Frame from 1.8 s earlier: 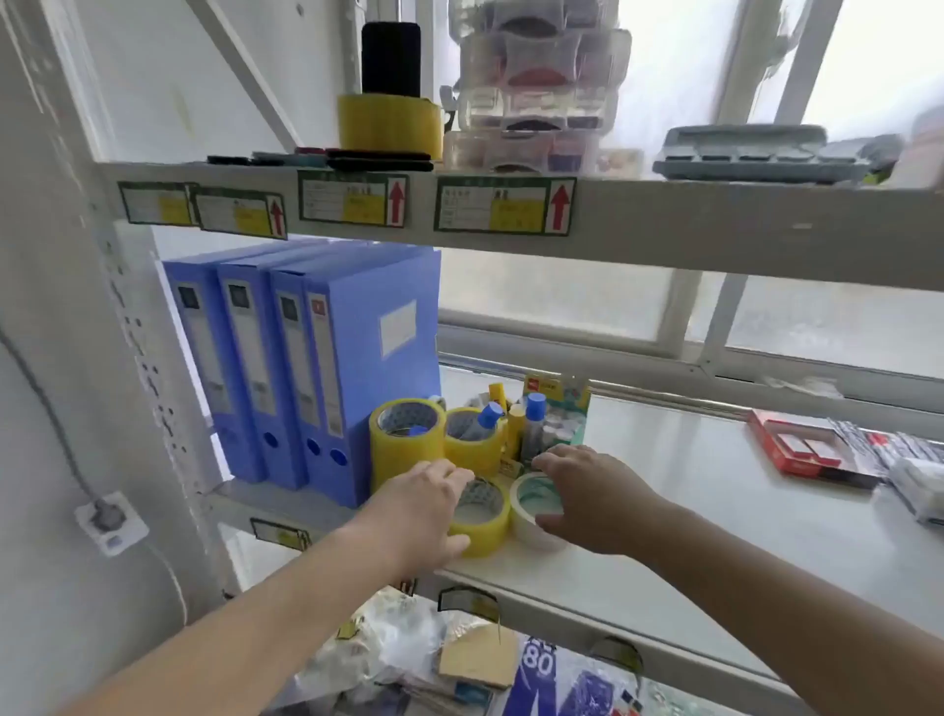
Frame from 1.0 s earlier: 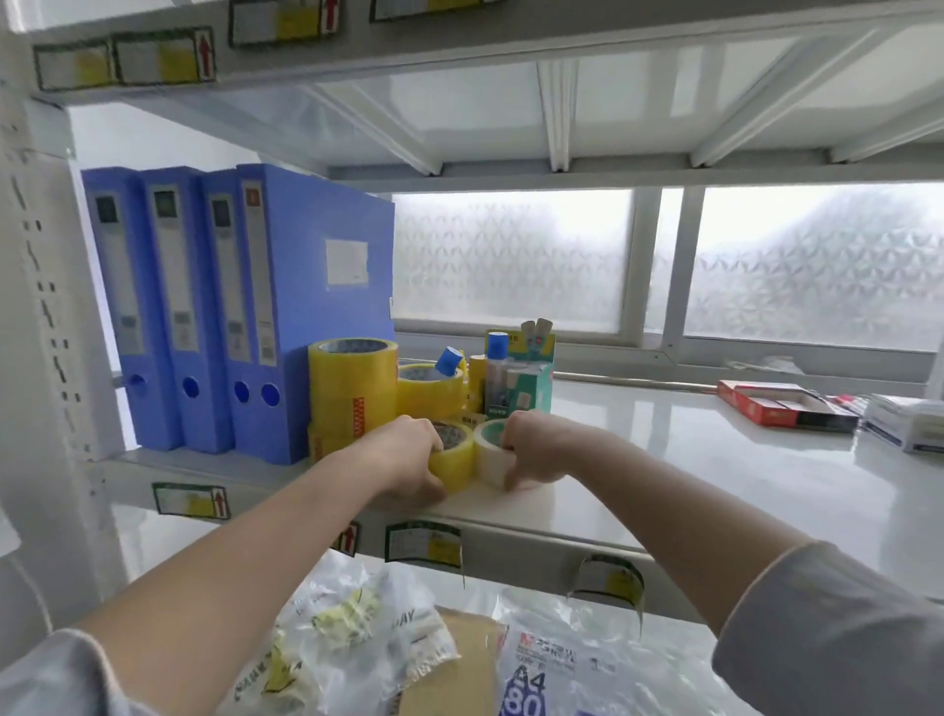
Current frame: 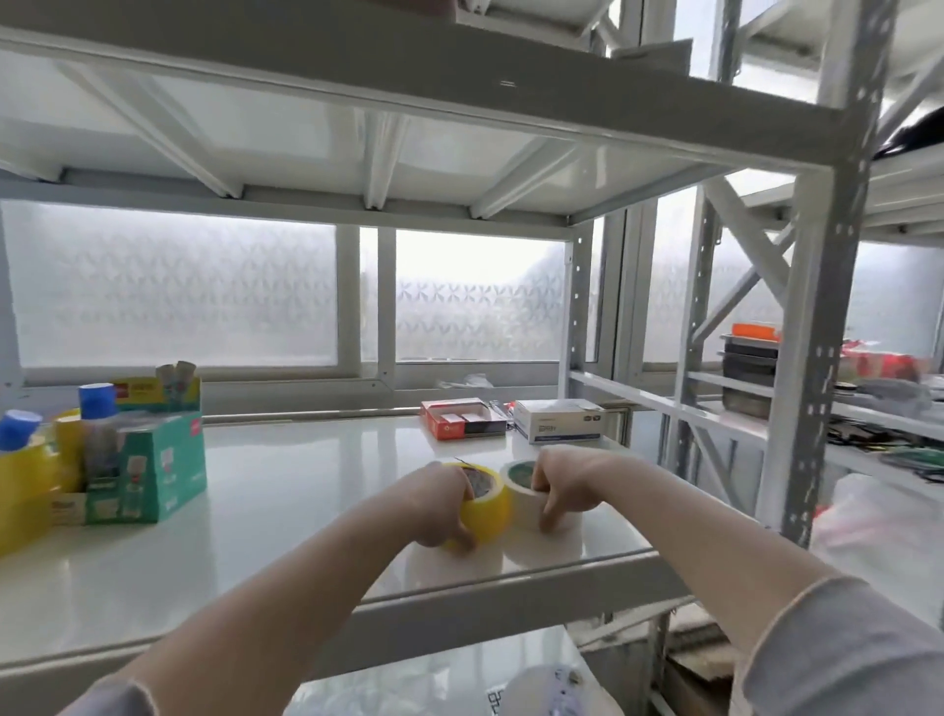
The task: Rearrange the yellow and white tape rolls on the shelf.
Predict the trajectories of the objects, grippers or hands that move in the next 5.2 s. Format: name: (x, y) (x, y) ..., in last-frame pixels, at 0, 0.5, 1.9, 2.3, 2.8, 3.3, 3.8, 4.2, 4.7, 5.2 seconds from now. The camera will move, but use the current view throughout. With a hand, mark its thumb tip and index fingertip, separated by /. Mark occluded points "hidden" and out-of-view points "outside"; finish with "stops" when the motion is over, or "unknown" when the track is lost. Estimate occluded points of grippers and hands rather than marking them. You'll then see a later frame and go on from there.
yellow tape roll: (481, 502) (564, 491) hidden hidden hidden (550, 488) stops
wide white tape roll: (534, 495) (619, 488) hidden hidden hidden (628, 488) stops
two stacked yellow tape rolls with a glue bottle inside: (21, 490) hidden outside outside (10, 511) (190, 495) (368, 468) (480, 455) (517, 441) (536, 441)
green display box of glue: (133, 458) (133, 458) (146, 459) (158, 460) (202, 456) (314, 446) (499, 375) (583, 391) (588, 418) (598, 422)
left hand: (478, 541)/(461, 519) (564, 527)/(546, 497) outside outside (17, 523)/(11, 465) (204, 507)/(195, 459) (382, 482)/(375, 431) (492, 466)/(481, 421) (533, 450)/(522, 417) (569, 448)/(548, 417)
right hand: (539, 531)/(552, 512) (622, 518)/(633, 493) (111, 518)/(145, 453) (128, 508)/(138, 458) (186, 495)/(193, 446) (301, 485)/(312, 441) (490, 407)/(502, 377) (581, 421)/(590, 391) (582, 450)/(592, 421) (584, 454)/(606, 426)

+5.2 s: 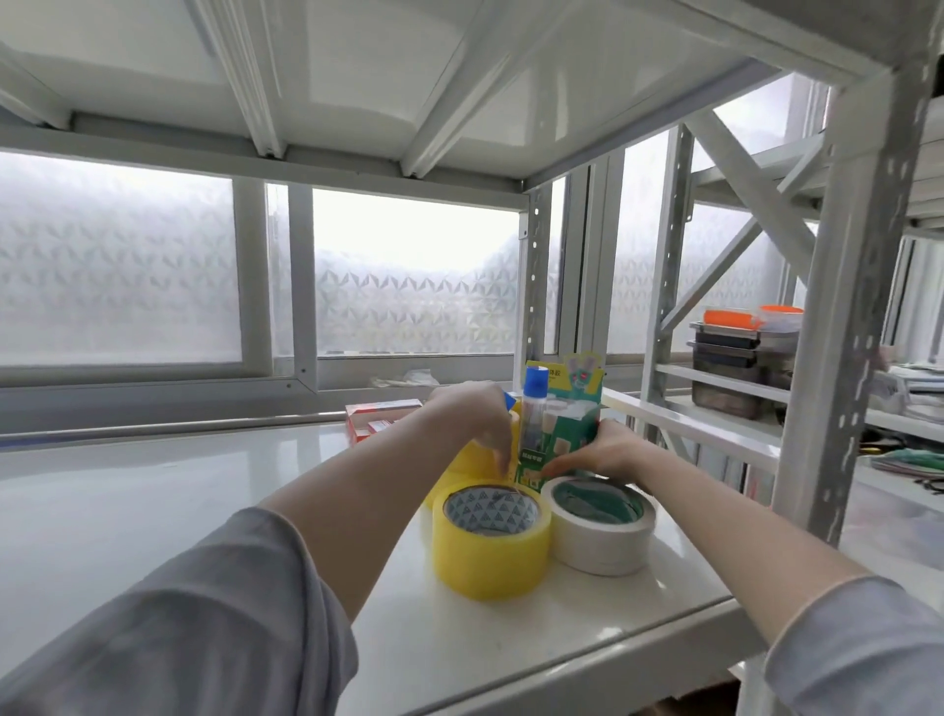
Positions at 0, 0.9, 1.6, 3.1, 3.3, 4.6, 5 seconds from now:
two stacked yellow tape rolls with a glue bottle inside: (475, 464) (472, 444) stops
yellow tape roll with red print: hidden hidden hidden outside outside (24, 465) (263, 481)
yellow tape roll with red print: hidden hidden outside outside outside (38, 558) (264, 577)
thin white tape roll: outside outside outside outside outside outside (35, 600)
left hand: (518, 472)/(492, 429) outside unknown
right hand: (538, 477)/(566, 436) (89, 473)/(152, 433) outside outside outside outside/(66, 545) (263, 677)/(278, 577)

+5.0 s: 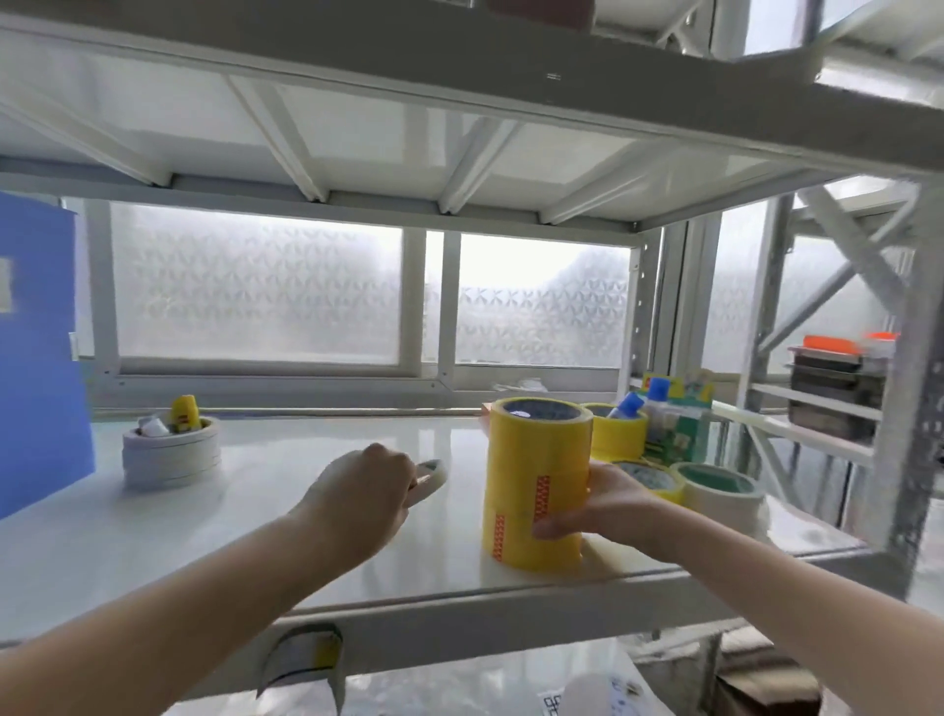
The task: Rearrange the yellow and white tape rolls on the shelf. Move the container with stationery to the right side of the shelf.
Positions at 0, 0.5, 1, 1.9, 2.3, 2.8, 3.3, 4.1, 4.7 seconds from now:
yellow tape roll with red print: (540, 430) (570, 423) (544, 405) stops
yellow tape roll with red print: (537, 484) (569, 475) (543, 447) (533, 441) stops
yellow tape roll with red print: (533, 540) (568, 525) (538, 488) (526, 479) stops
thin white tape roll: (420, 483) (484, 494) (468, 494) (665, 453) (678, 460) (660, 468) (651, 465) stops
stack of white tape rolls holding glue sticks: (171, 453) (171, 453) (171, 453) (171, 453) hidden hidden hidden (182, 451) (230, 458)
left hand: (405, 482)/(415, 474) (461, 494)/(467, 503) (448, 501)/(447, 510) (648, 450)/(642, 455) (676, 459)/(667, 459) (676, 482)/(661, 464) (412, 408)/(393, 379) (163, 481)/(122, 455) (206, 496)/(208, 472)
right hand: (537, 540)/(528, 492) (547, 521)/(563, 472) (508, 468)/(575, 446) (717, 478)/(711, 450) (760, 505)/(754, 476) (735, 498)/(734, 467) (476, 393)/(488, 370) (138, 490)/(190, 459) (205, 500)/(234, 469)

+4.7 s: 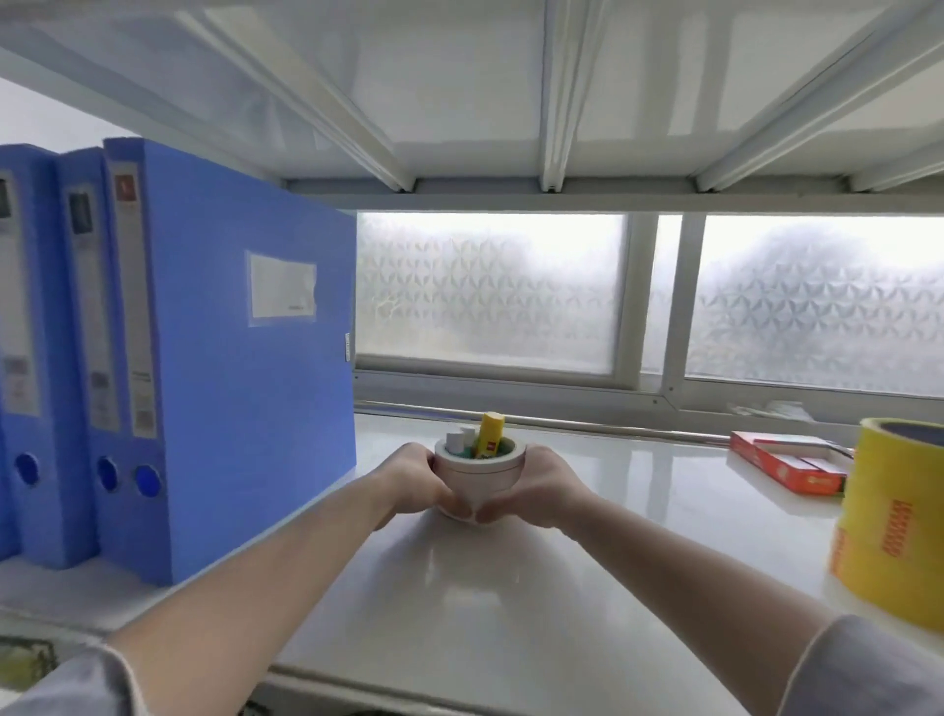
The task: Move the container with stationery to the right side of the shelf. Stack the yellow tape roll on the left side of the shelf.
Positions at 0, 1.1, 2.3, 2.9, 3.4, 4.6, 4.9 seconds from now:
yellow tape roll with red print: (903, 459) (903, 459) (903, 459) (903, 459) (923, 459) (781, 363) (617, 442)
yellow tape roll with red print: (897, 524) (897, 524) (897, 524) (897, 524) (897, 524) (897, 524) (917, 507)
stack of white tape rolls holding glue sticks: (478, 475) outside outside stops
left hand: (466, 520)/(460, 488) outside outside/(914, 608) outside/(943, 387) outside (837, 397)/(820, 387) (650, 473)/(640, 466)
right hand: (471, 528)/(483, 489) outside outside outside outside outside (908, 534)/(885, 494)

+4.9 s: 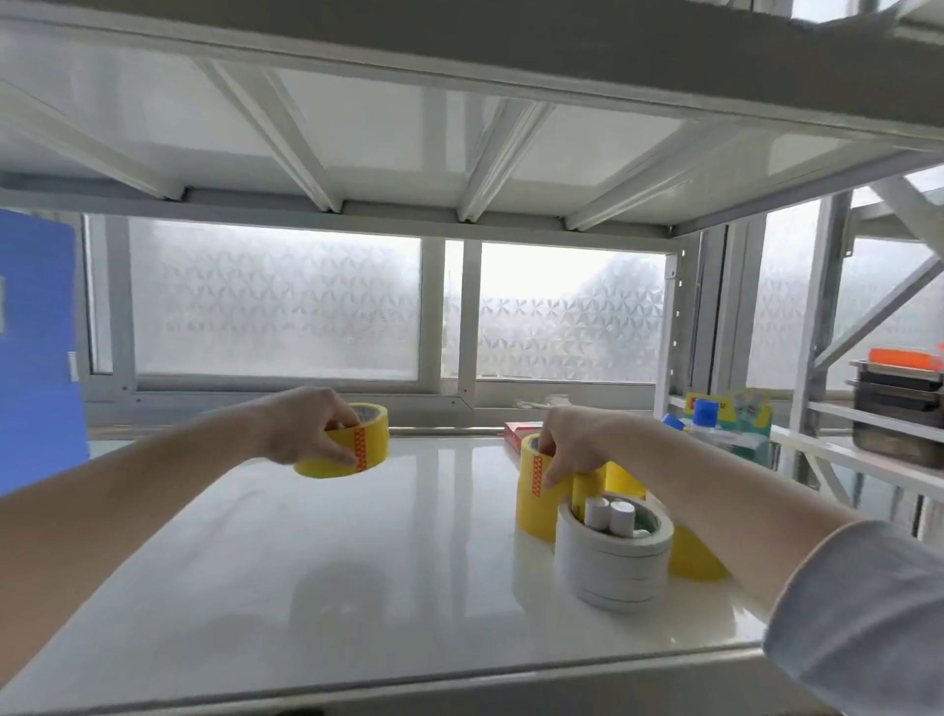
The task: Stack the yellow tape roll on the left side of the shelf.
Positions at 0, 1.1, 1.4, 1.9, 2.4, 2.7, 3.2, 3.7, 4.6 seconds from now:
yellow tape roll with red print: (342, 440) (6, 480) outside outside outside outside outside stops
yellow tape roll with red print: (555, 464) (325, 400) (142, 470) (55, 467) outside outside outside (8, 518) (17, 526)
left hand: (357, 463)/(343, 458) (35, 506)/(14, 488) outside outside outside outside outside outside outside/(15, 486)
right hand: (536, 483)/(537, 457) (282, 426)/(301, 399) (85, 500)/(119, 462) outside/(32, 465) outside outside outside outside (9, 575)/outside

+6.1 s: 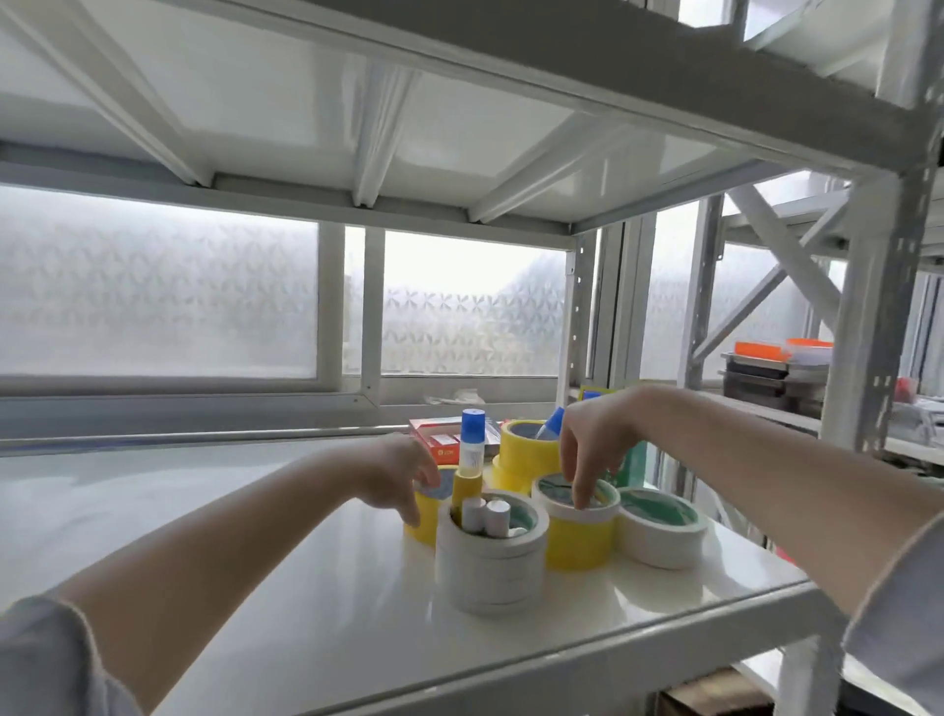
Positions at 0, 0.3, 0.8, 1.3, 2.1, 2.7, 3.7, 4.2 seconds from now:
yellow tape roll: (577, 537) (577, 537) (577, 537) (577, 537) (577, 537) (577, 537) (576, 531) (581, 443)
yellow tape roll with red print: (431, 509) (428, 520) (426, 521) (425, 523) (438, 508) (422, 504) (304, 493) (187, 406)
thin white tape roll: (575, 496) (572, 498) (648, 486) (655, 500) stops
clear glue bottle with blue cap: (472, 450) (472, 450) (472, 450) (472, 450) (497, 352) (500, 366) (472, 447) (472, 447)
left hand: (420, 523)/(436, 485) (450, 523)/(441, 507) (452, 517)/(440, 503) (453, 517)/(443, 502) (456, 523)/(448, 517) (431, 538)/(407, 522) (309, 530)/(279, 515) (198, 437)/(201, 400)
right hand: (571, 507)/(566, 486) (563, 531)/(563, 511) (655, 511)/(652, 499) (548, 475)/(547, 462) (489, 339)/(499, 318) (495, 350)/(507, 325) (568, 547)/(564, 528) (589, 469)/(581, 450)

